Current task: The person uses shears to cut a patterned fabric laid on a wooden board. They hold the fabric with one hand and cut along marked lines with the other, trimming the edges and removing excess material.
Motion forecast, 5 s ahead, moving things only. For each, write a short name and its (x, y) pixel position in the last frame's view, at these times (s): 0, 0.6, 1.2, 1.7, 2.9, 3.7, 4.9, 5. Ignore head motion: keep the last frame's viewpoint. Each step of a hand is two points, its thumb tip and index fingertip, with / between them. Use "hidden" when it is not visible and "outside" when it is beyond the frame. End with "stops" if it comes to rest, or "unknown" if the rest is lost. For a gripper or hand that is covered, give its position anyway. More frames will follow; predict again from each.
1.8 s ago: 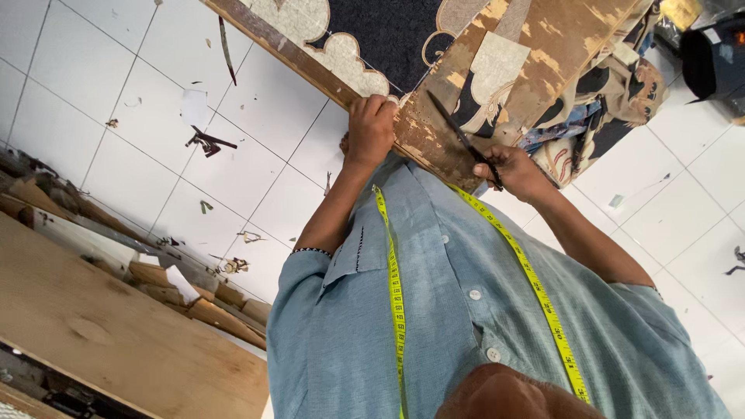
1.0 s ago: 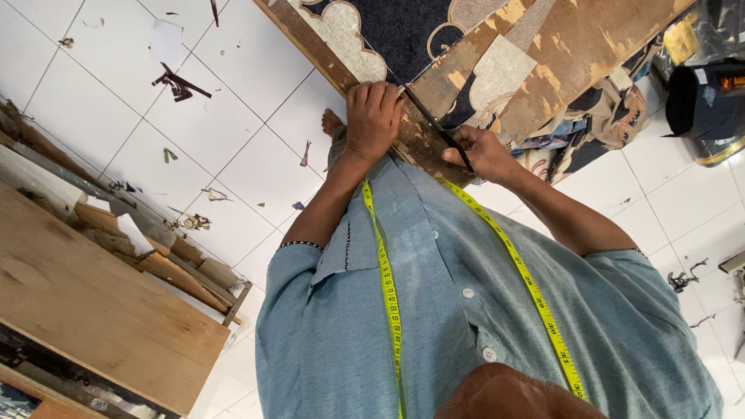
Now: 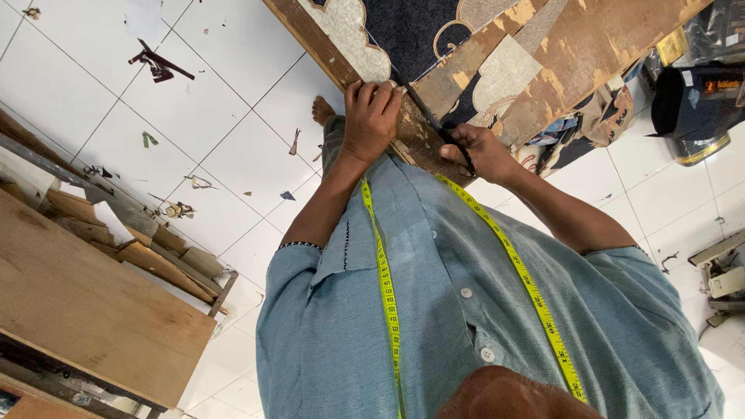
black tailor's shears: (432, 120) (424, 110) (414, 95) (399, 78) (373, 38) (336, 3) (454, 92) (507, 93)
cream and navy fabric strip: hidden hidden hidden hidden (331, 26) (331, 26) (376, 61) (383, 69)
left hand: (397, 102)/(400, 90) (398, 102)/(399, 91) (393, 107)/(397, 93) (394, 106)/(393, 95) (405, 124)/(403, 106) (406, 123)/(399, 118) (430, 124)/(441, 119) (466, 117)/(472, 117)
right hand: (443, 151)/(452, 151) (432, 137)/(442, 139) (418, 119)/(428, 121) (403, 103)/(414, 107) (377, 60)/(395, 72) (335, 21)/(359, 37) (450, 120)/(467, 115) (498, 122)/(509, 127)

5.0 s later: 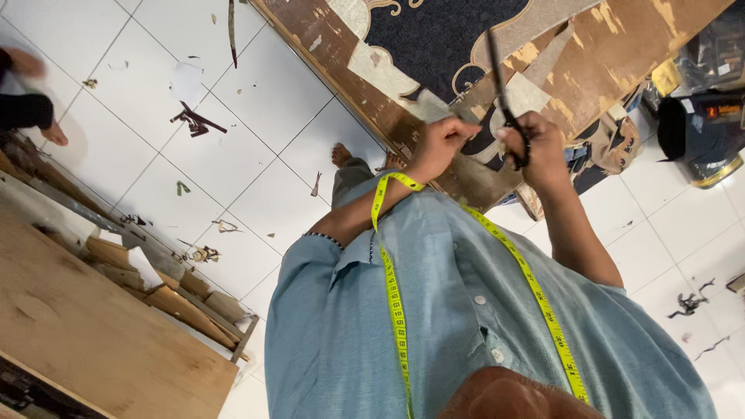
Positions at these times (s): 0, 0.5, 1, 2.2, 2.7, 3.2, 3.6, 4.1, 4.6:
black tailor's shears: (505, 107) (457, 165) (427, 176) (404, 178) (361, 166) (313, 141) (283, 135) (279, 135) (300, 150)
cream and navy fabric strip: (403, 88) (374, 102) stops
left hand: (472, 129)/(477, 129) (401, 135)/(410, 131) (300, 107)/(309, 103) (332, 65)/(342, 60) (288, 30)/(297, 24) (284, 25)/(290, 19) (274, 23)/(280, 17) (274, 18)/(277, 17) (270, 15)/(271, 12)
right hand: (500, 131)/(510, 135) (444, 180)/(453, 191) (418, 189)/(412, 200) (402, 185)/(393, 196) (355, 173)/(346, 184) (296, 148)/(294, 158) (259, 144)/(262, 156) (255, 145)/(260, 158) (277, 160)/(283, 168)

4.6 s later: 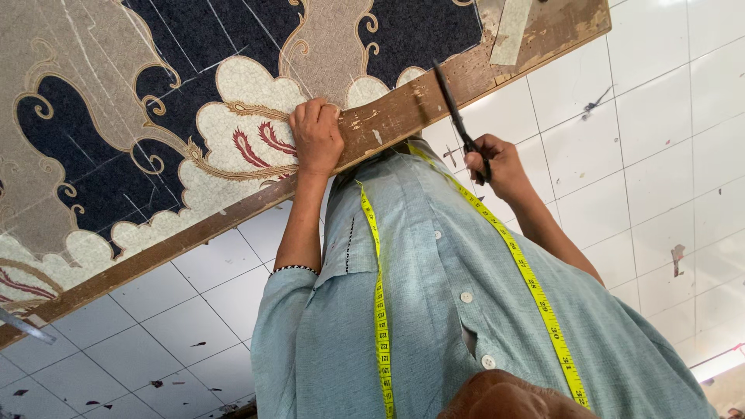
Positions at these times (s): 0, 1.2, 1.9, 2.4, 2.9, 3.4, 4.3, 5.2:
black tailor's shears: (463, 132) outside (519, 29) (551, 42) (618, 26) outside outside outside
left hand: (337, 113)/(335, 111) (259, 85)/(243, 68) (239, 51)/(226, 36) (291, 41)/(276, 26) outside outside outside outside
right hand: (468, 155)/(471, 157) outside (517, 49)/(521, 63) (547, 62)/(547, 76) (615, 50)/(611, 61) outside outside outside

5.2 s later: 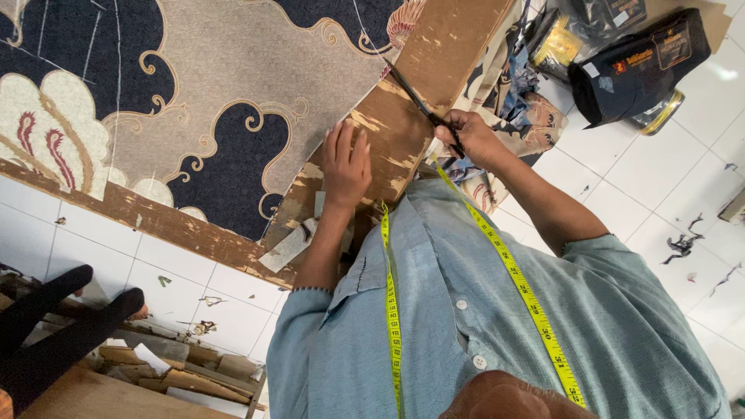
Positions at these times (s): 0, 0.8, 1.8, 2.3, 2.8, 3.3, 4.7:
black tailor's shears: (427, 112) (431, 119) (422, 109) (422, 97) (417, 88) (409, 87) (399, 63)
left hand: (366, 148)/(361, 132) (398, 87)/(393, 77) (400, 92)/(398, 81) (403, 85)/(400, 74) (398, 81)/(394, 73) (397, 86)/(393, 80) (409, 99)/(403, 66)
right hand: (437, 129)/(444, 135) (437, 148)/(450, 145) (428, 131)/(439, 136) (428, 117)/(437, 123) (424, 111)/(430, 117) (413, 107)/(419, 119) (403, 78)/(406, 93)

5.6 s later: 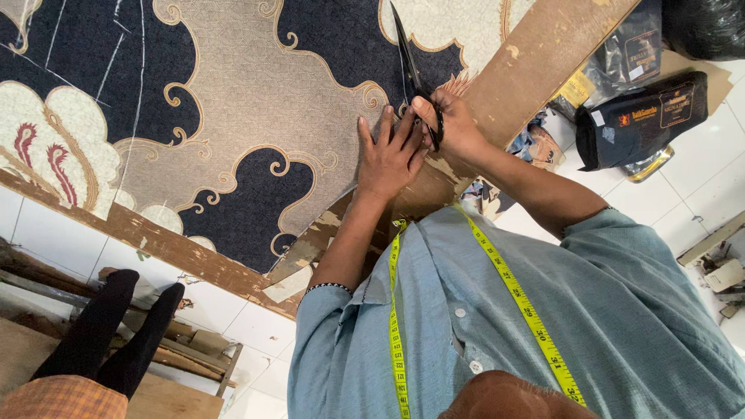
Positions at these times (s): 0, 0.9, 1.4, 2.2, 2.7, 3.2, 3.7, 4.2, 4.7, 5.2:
black tailor's shears: (417, 84) (420, 36) (427, 25) (429, 12) outside outside outside outside outside outside
left hand: (425, 148)/(420, 123) (426, 153)/(425, 126) (429, 152)/(427, 125) (431, 160)/(429, 131) (434, 162)/(431, 133) (435, 160)/(434, 129) (438, 162)/(435, 130) (439, 160)/(437, 128) stops
right hand: (417, 100)/(422, 113) (422, 51)/(436, 65) (436, 44)/(449, 54) (438, 38)/(451, 40) (435, 21)/(454, 22) outside outside outside outside outside

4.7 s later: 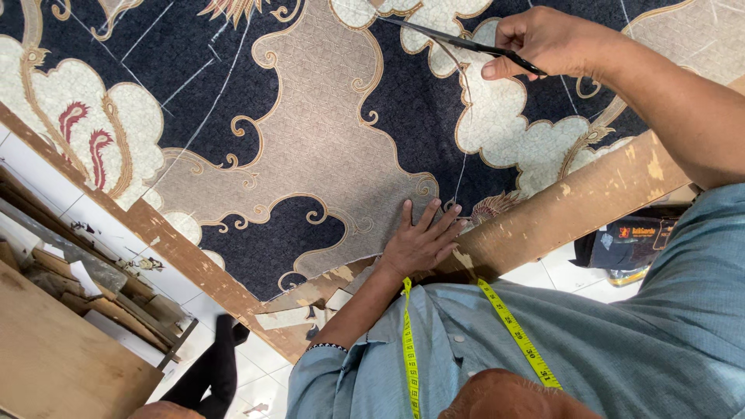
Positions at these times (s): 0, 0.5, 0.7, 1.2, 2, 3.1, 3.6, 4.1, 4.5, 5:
black tailor's shears: (468, 44) (459, 36) (457, 33) (438, 26) (419, 21) (390, 6) (382, 6) (409, 74) (517, 169) (482, 251)
tan and navy patterned fabric panel: (321, 137) (321, 137) (321, 137) (321, 137) (321, 137) (321, 137) (321, 137) (321, 137) (314, 141) (327, 166)
left hand: (455, 244)/(464, 218) (457, 244)/(466, 218) (459, 244)/(467, 216) (461, 242)/(469, 216) (464, 242)/(471, 215) (469, 239)/(476, 211) (469, 238)/(476, 210) (471, 220)/(476, 189) (383, 190)/(372, 167) (332, 222)/(311, 197)
right hand: (485, 79)/(509, 67) (471, 69)/(497, 55) (471, 65)/(497, 51) (450, 59)/(475, 48) (429, 48)/(454, 42) (380, 29)/(408, 26) (365, 25)/(396, 28) (419, 112)/(444, 101) (509, 190)/(521, 192) (469, 271)/(480, 271)

